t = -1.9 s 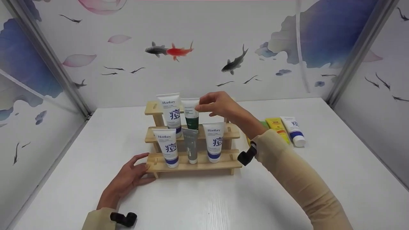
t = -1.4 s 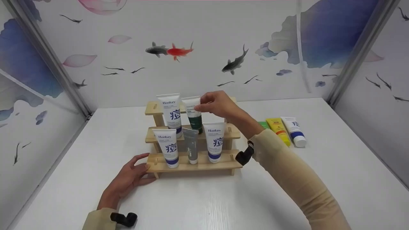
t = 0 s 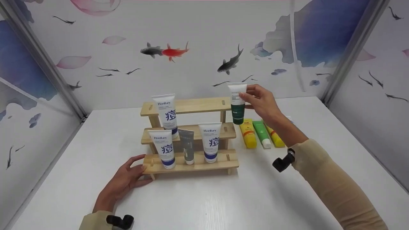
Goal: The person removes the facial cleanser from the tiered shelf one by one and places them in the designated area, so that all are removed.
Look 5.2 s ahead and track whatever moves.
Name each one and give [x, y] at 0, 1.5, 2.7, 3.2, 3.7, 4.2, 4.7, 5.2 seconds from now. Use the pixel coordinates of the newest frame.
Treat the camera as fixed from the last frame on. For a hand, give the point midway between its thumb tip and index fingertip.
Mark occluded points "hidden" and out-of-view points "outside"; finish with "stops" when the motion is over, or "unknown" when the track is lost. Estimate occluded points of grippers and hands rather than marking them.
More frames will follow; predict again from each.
white and dark green cleanser tube: [238, 103] [302, 116] [306, 126] [304, 130] stops
right hand: [243, 92] [305, 105] [312, 115] [310, 120] [308, 126] [312, 122] [295, 102] [268, 94]

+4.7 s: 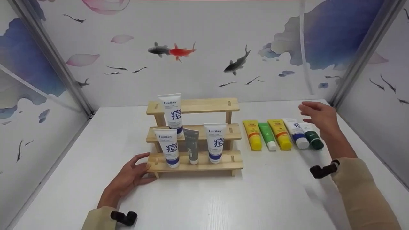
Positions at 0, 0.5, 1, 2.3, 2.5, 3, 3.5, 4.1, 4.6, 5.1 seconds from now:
white and blue Hankey tube: [173, 116] [173, 116] [173, 116] [173, 116] [173, 115] [175, 116] [191, 102] [218, 92] [241, 100] [255, 121]
right hand: [302, 104] [275, 96] [236, 99] [181, 106] [179, 108] [180, 110] [197, 95] [226, 84] [247, 89] [260, 108]

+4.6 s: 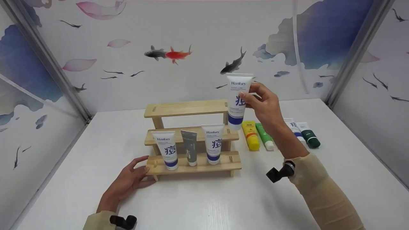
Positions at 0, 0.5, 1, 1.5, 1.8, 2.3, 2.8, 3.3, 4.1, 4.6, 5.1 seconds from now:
white and blue Hankey tube: [238, 101] [252, 121] [260, 143] [261, 157] [260, 164] [259, 168] [259, 168] stops
right hand: [243, 90] [256, 109] [263, 128] [264, 140] [263, 148] [262, 152] [262, 154] [263, 155] [250, 140] [232, 138] [222, 139]

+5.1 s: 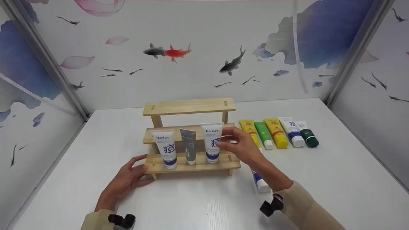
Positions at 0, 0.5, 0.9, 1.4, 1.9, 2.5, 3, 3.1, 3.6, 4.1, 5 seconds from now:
white and blue Hankey tube: [212, 143] [212, 142] [228, 141] [252, 139] [273, 146] [279, 155] [278, 167] stops
right hand: [221, 138] [218, 137] [233, 134] [256, 132] [276, 134] [282, 139] [279, 151] [279, 152] stops

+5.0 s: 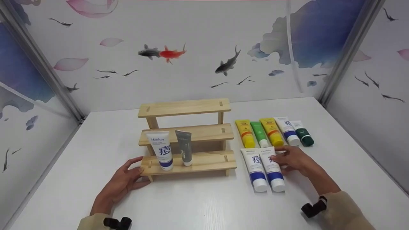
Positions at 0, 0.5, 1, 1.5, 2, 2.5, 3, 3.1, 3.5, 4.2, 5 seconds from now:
slim gray cleanser tube: [185, 148] [185, 148] [185, 148] [185, 148] [185, 148] [185, 148] [186, 147] [186, 147] [185, 148] [208, 147] [253, 141]
right hand: [276, 155] [277, 153] [264, 147] [237, 142] [212, 146] [198, 147] [191, 148] [190, 148] [189, 147] [211, 144] [256, 133]

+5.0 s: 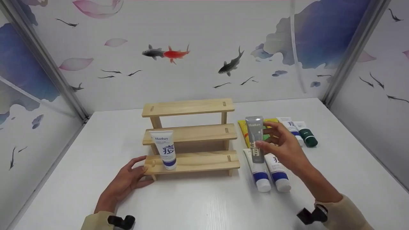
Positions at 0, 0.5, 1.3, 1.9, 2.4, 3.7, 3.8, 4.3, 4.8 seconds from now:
slim gray cleanser tube: [256, 141] [279, 150] [291, 157] [291, 165] stops
right hand: [260, 133] [281, 135] [292, 143] [291, 152] [291, 155] [291, 150] [289, 147] [254, 138] [220, 139]

